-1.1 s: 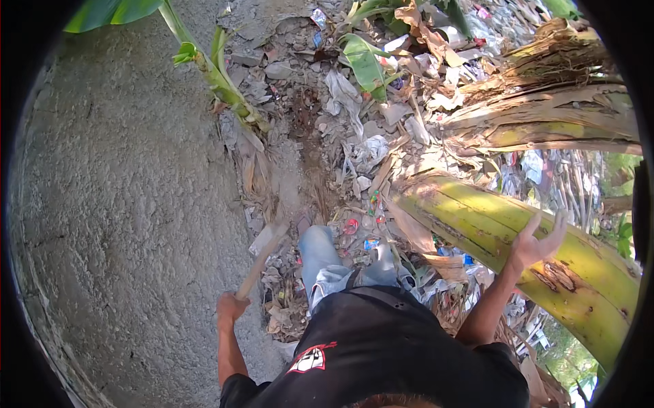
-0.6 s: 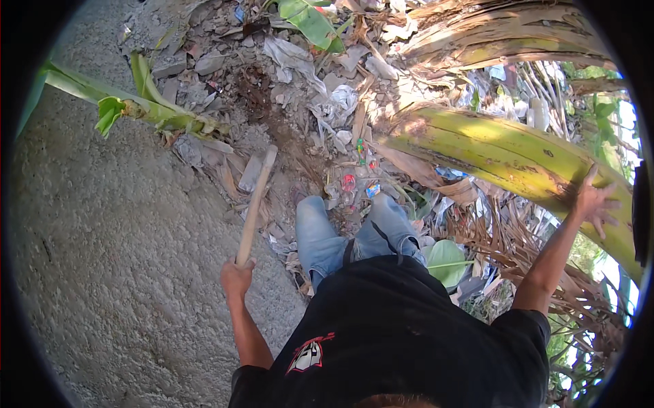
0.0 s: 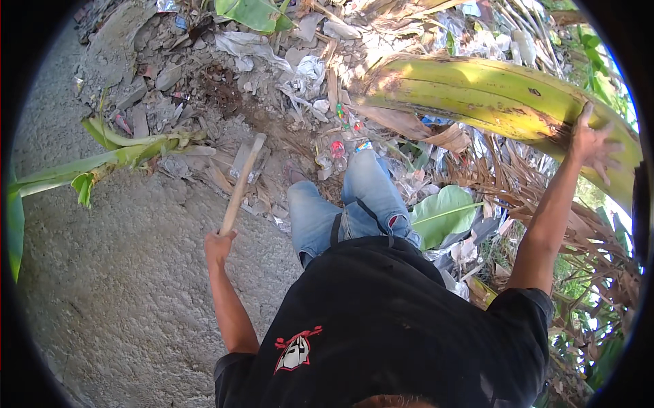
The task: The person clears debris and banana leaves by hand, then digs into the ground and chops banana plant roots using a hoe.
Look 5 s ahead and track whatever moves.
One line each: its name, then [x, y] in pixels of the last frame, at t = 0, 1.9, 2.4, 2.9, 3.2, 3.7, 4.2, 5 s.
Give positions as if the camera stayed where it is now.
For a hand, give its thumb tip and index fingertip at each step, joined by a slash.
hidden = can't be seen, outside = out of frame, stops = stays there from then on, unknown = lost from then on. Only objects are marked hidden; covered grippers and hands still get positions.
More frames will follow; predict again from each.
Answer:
wooden-handled hoe: [240, 189] [235, 161] stops
left hand: [234, 232]/[224, 233] [209, 192]/[204, 202] [215, 192]/[210, 202] [217, 195]/[212, 204] [220, 195]/[215, 205] [225, 195]/[220, 205] [222, 217]/[215, 222] [211, 215]/[202, 217]

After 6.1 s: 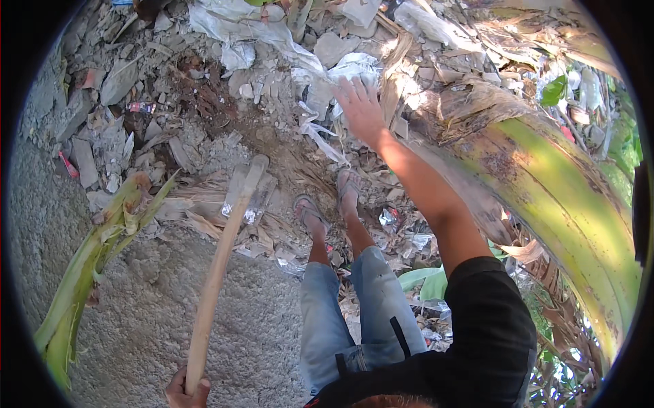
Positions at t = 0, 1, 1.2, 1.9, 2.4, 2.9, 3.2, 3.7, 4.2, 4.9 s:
wooden-handled hoe: [220, 265] [223, 259] [222, 259] [217, 277] [214, 281] [217, 278] [224, 264] [217, 275] [207, 288] [211, 312]
white printed plastic sack: [349, 73] [365, 87] [370, 92] [412, 125] [425, 187] [372, 142] [372, 142] [396, 180] [393, 108] [365, 104]
frayed white plastic strip: [322, 140] [322, 140] [322, 140] [322, 140] [322, 140] [322, 140] [313, 110] [357, 136] [423, 159] [462, 220]
left hand: [204, 382]/[188, 368] [209, 385]/[197, 376] [210, 384]/[198, 377] [206, 382]/[190, 371] [207, 383]/[192, 371] [213, 385]/[198, 374] [216, 389]/[204, 379] [206, 385]/[189, 371] [202, 379]/[192, 370] [214, 373]/[203, 363]
right hand: [351, 111]/[335, 87] [341, 107]/[327, 96] [345, 109]/[339, 102] [396, 169]/[385, 156] [500, 291]/[500, 280] [330, 171]/[349, 136] [304, 125]/[332, 103] [370, 150]/[367, 138] [417, 140]/[412, 119] [459, 166]/[458, 153]

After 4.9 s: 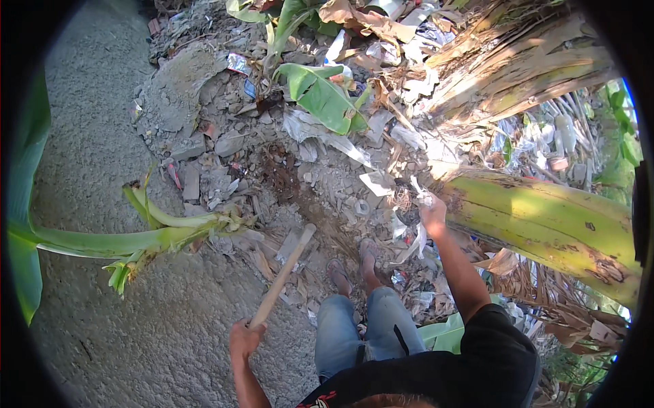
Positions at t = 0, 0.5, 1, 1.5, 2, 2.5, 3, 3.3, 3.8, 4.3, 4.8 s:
wooden-handled hoe: [281, 277] [286, 276] [295, 273] [300, 284] [307, 289] [304, 290] [302, 265] [288, 263] stops
white printed plastic sack: [378, 184] [408, 202] [394, 217] stops
frayed white plastic strip: [420, 216] [471, 265] [544, 346] hidden hidden hidden hidden hidden hidden hidden hidden
short wooden stick: [399, 114] [399, 114] [399, 114] [399, 114] [399, 114] [399, 114] [399, 114] [399, 114] [402, 122] [398, 120] [453, 141]
left hand: [265, 326]/[255, 324] [269, 320]/[256, 317] [280, 310]/[263, 310] [285, 321]/[269, 323] [297, 327]/[283, 326] [297, 326]/[284, 325] [278, 318]/[266, 318] [261, 324]/[252, 323] [260, 322]/[249, 321] [256, 321]/[244, 321] [255, 326]/[242, 326]
right hand: [421, 200]/[420, 194] [474, 274]/[473, 270] [532, 345]/[541, 344] [443, 297]/[442, 294] [456, 259]/[457, 252] [449, 258]/[452, 250] [421, 192]/[431, 187] [387, 136]/[402, 131] [395, 114]/[400, 115] [393, 120]/[400, 120] [464, 144]/[465, 136]

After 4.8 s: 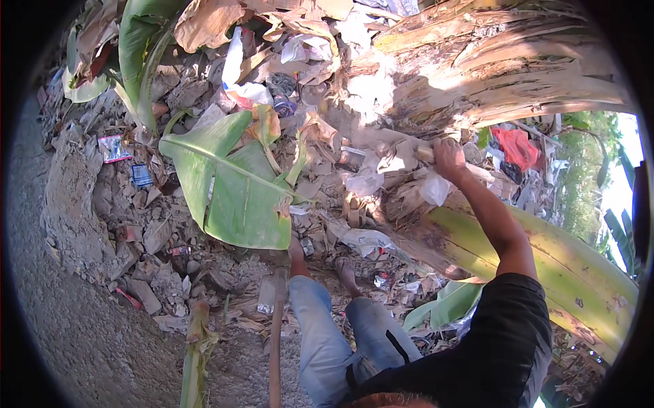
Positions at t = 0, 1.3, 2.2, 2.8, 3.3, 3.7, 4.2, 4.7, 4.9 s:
wooden-handled hoe: [277, 331] [280, 335] [280, 337] [278, 335] [284, 348] [297, 362] [307, 360] [314, 365] [318, 359]
left hand: [282, 407]/[270, 407] outside outside outside [302, 402]/[293, 402] [317, 392]/[306, 391] [320, 382]/[310, 381] [322, 385]/[317, 386] [325, 378]/[326, 383]
right hand: [441, 155]/[442, 144] [359, 176]/[347, 168] [400, 173]/[397, 155] [336, 156]/[336, 148] [394, 151]/[395, 149] [543, 173]/[552, 161] [444, 264]/[442, 250] [481, 284]/[481, 264] [473, 287]/[473, 269]

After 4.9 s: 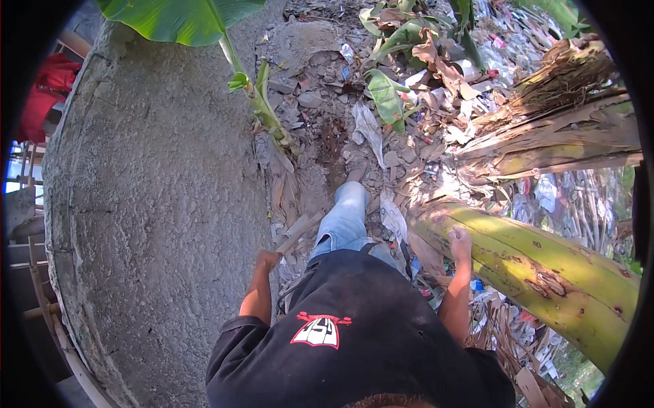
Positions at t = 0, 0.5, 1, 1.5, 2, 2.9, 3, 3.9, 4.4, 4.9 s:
wooden-handled hoe: [298, 233] [294, 236] [301, 242] [301, 248] [298, 239] [297, 232] [296, 231] [299, 230] [298, 233] [295, 234]
left hand: [281, 253]/[274, 260] [278, 253]/[272, 259] [288, 269]/[280, 273] [296, 271]/[286, 273] [289, 259]/[283, 259] [285, 252]/[274, 253] [285, 252]/[273, 253] [285, 250]/[275, 252] [282, 254]/[273, 257] [279, 254]/[271, 258]
right hand: [451, 231]/[456, 226] [479, 236]/[484, 230] [467, 233]/[472, 228] [460, 222]/[465, 216] [440, 217]/[437, 216] [424, 249]/[423, 254] [424, 249]/[422, 253] [427, 253]/[424, 255] [424, 255]/[420, 258] [421, 254]/[418, 258]

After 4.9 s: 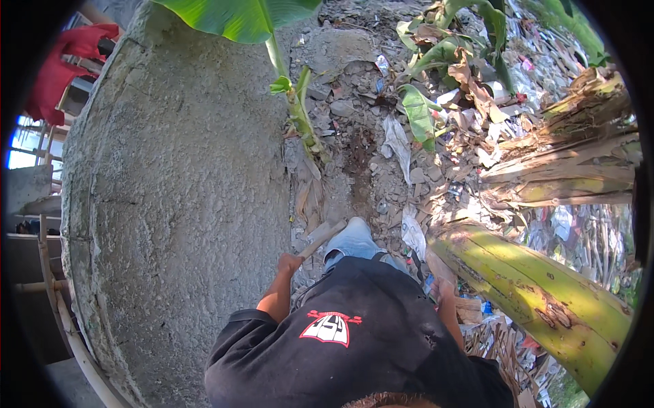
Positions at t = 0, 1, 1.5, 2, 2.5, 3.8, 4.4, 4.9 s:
wooden-handled hoe: [320, 241] [322, 240] [319, 237] [322, 228] stops
left hand: [302, 258]/[293, 261] [307, 255]/[299, 255] [302, 254]/[291, 255] [302, 244]/[291, 247] [303, 229]/[294, 233] [313, 231]/[305, 233] [313, 236]/[309, 239] [314, 245]/[309, 248]
right hand: [439, 276]/[435, 279] [439, 263]/[436, 267] [438, 266]/[435, 269] [438, 267]/[434, 270] [437, 266]/[435, 269] [440, 261]/[437, 264] [440, 264]/[436, 266] [437, 271]/[433, 273]

